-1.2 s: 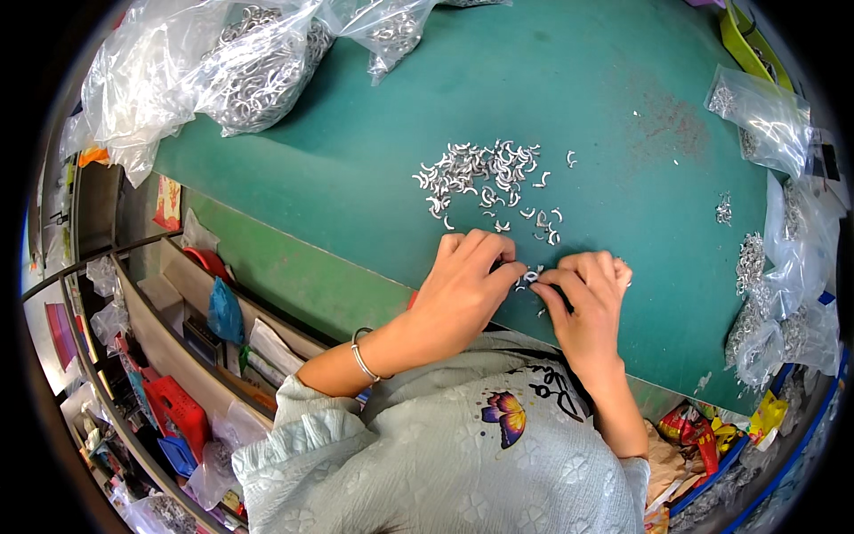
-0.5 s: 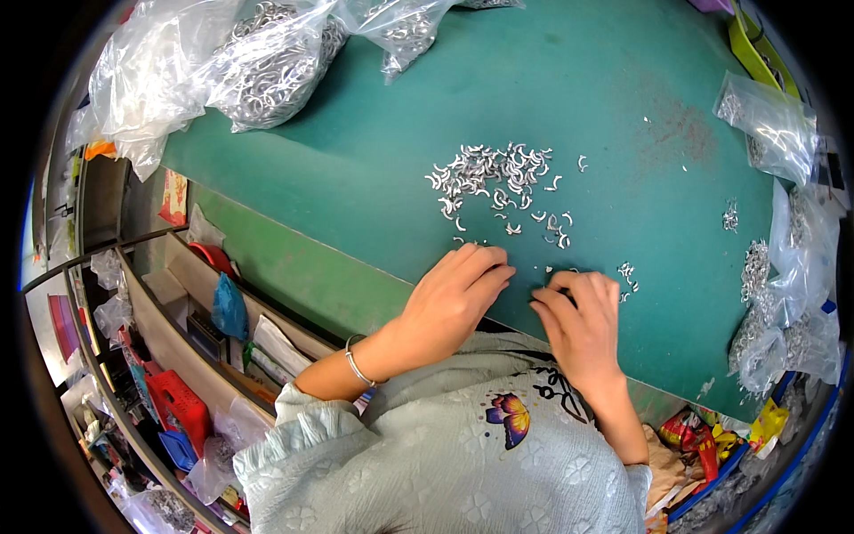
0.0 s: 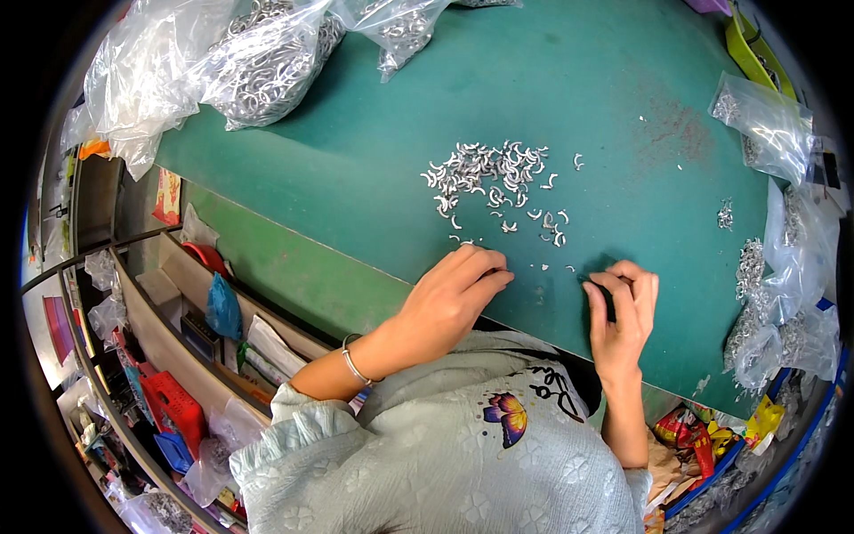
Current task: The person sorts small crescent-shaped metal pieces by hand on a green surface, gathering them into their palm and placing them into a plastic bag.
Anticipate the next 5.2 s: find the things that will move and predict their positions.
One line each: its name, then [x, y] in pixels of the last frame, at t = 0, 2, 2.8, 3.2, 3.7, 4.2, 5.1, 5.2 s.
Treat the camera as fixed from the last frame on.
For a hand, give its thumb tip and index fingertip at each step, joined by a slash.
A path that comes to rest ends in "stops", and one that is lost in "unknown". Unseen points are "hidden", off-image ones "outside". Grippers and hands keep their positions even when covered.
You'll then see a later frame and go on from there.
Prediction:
left hand: [491, 291]/[506, 275] [500, 299]/[519, 282] [518, 323]/[545, 298] [517, 309]/[545, 284] [510, 295]/[529, 270] [524, 337]/[550, 309] [506, 274]/[519, 252] [502, 251]/[512, 226]
right hand: [582, 286]/[592, 275] [570, 266]/[577, 260] [577, 267]/[581, 257] [559, 250]/[565, 240] [556, 299]/[559, 292] [566, 251]/[569, 239] [560, 240]/[567, 226] [539, 228]/[545, 214]

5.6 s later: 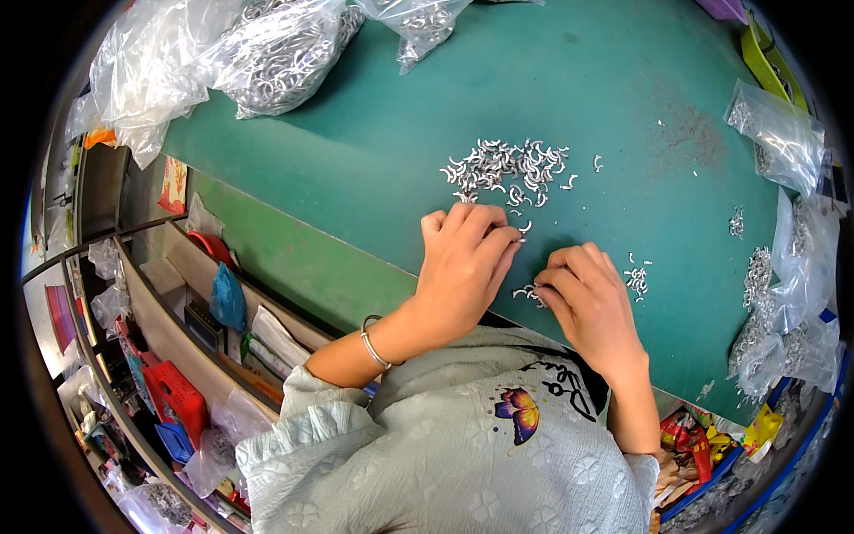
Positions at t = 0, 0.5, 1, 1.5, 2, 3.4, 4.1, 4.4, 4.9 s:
left hand: [509, 248]/[517, 233] [517, 288]/[533, 272] [496, 265]/[507, 241] [479, 253]/[485, 233] [472, 234]/[476, 211] [511, 278]/[523, 258] [487, 228]/[507, 198] [494, 230]/[517, 205] [516, 240]/[541, 209]
right hand: [545, 289]/[550, 279] [590, 211]/[585, 176] [570, 213]/[571, 196] [552, 231]/[553, 214] [547, 259]/[550, 247] [596, 257]/[605, 249] [545, 253]/[536, 197] [579, 261]/[577, 207] [587, 280]/[590, 228]

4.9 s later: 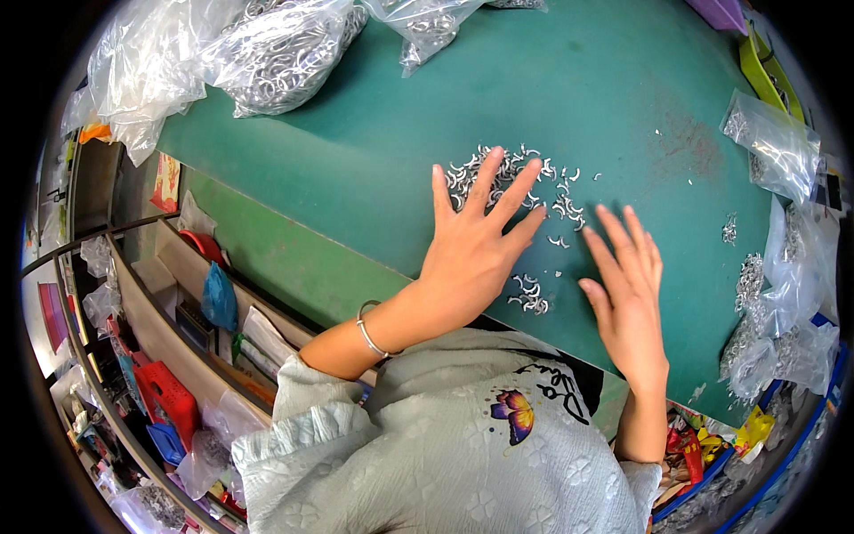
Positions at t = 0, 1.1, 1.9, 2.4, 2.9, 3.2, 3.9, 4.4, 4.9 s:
left hand: [513, 245]/[539, 214] [502, 258]/[517, 235] [496, 270]/[514, 250] [494, 251]/[516, 219] [502, 278]/[545, 243] [502, 279]/[534, 248] [510, 269]/[532, 246] [520, 245]/[542, 217] [525, 243]/[544, 217]
right hand: [583, 285]/[587, 234] [550, 260]/[556, 250] [546, 252]/[553, 243] [594, 248]/[602, 221] [576, 258]/[580, 240] [585, 277]/[590, 263] [575, 278]/[581, 266] [569, 260]/[584, 250] [570, 233]/[585, 225]

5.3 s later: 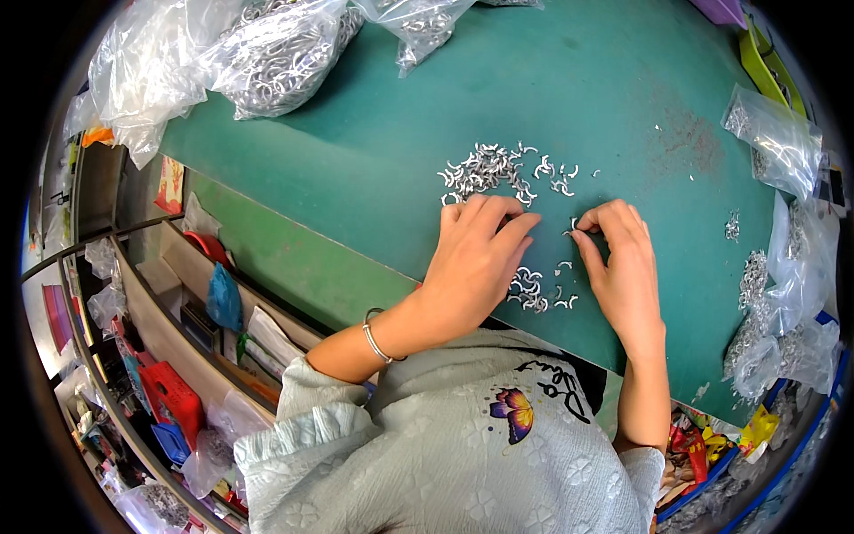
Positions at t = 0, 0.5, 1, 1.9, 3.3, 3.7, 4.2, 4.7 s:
left hand: [521, 244]/[537, 218] [520, 250]/[534, 223] [524, 257]/[541, 231] [544, 285]/[570, 257] [533, 325]/[551, 335] [538, 325]/[553, 331] [537, 326]/[551, 327] [529, 326]/[544, 323]
right hand: [576, 237]/[585, 224] [588, 272]/[591, 263] [586, 292]/[592, 283] [634, 291]/[641, 284] [552, 282]/[561, 273] [566, 274]/[579, 267] [562, 274]/[573, 269] [580, 270]/[592, 269]

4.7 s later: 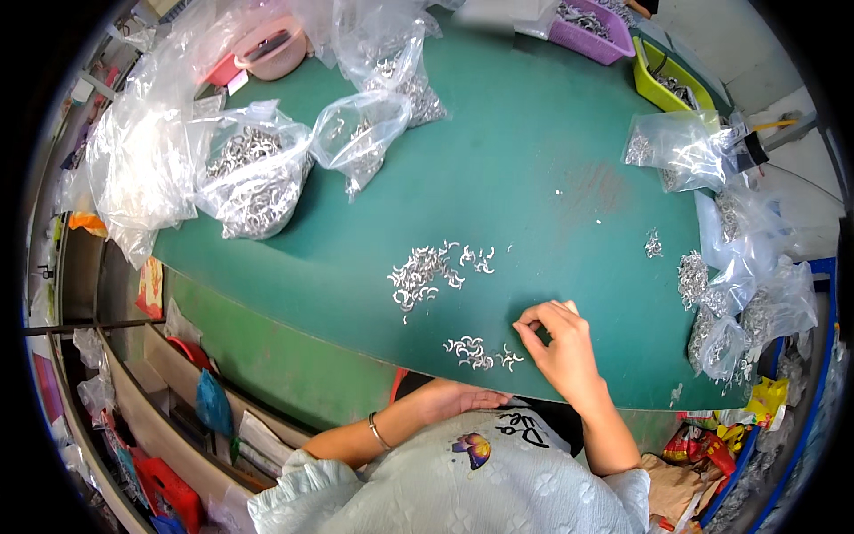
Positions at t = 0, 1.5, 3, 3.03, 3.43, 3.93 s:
handful of crescent-shaped metal pieces: [479, 354] [479, 354] [459, 395] [459, 394] [481, 422] [548, 374]
left hand: [492, 386]/[507, 381] [481, 382]/[489, 373] [467, 373]/[489, 375] [471, 374]/[492, 376] [472, 391]/[498, 397] [538, 326]/[572, 313]
right hand: [518, 327]/[526, 324] [805, 232]/[804, 219] [487, 430]/[467, 410] [489, 428]/[471, 411] [577, 363]/[564, 356] [609, 348]/[586, 327]

